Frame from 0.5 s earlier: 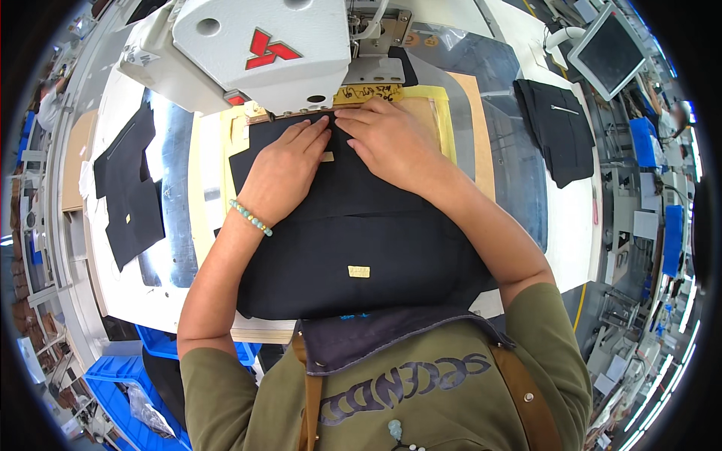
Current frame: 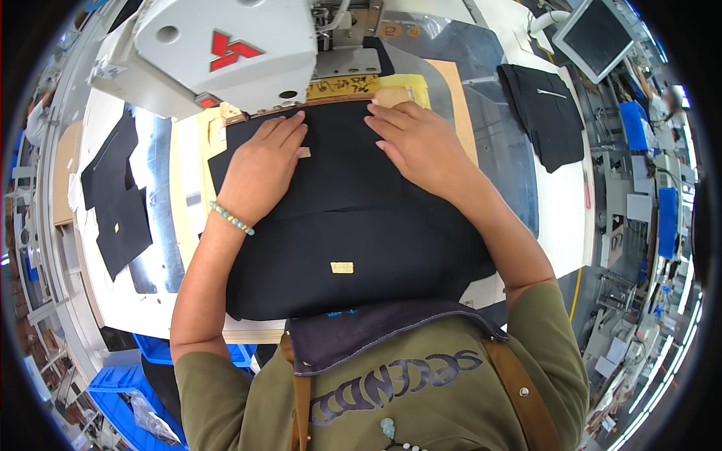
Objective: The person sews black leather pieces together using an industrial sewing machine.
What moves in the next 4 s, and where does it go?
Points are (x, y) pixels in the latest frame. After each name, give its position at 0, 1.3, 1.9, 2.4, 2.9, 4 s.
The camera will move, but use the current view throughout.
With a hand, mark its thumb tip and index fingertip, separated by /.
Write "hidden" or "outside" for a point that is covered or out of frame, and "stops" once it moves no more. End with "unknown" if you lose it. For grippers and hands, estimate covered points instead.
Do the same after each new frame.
small black leather panel with yellow sticker: (315, 161) (293, 162) (267, 171) (268, 171) (258, 176) (277, 171)
left hand: (295, 152)/(302, 127) (324, 161)/(333, 133) (324, 158)/(328, 127) (231, 155)/(229, 129) (157, 179)/(161, 162) (204, 167)/(210, 144)
right hand: (385, 145)/(373, 120) (368, 159)/(356, 129) unknown

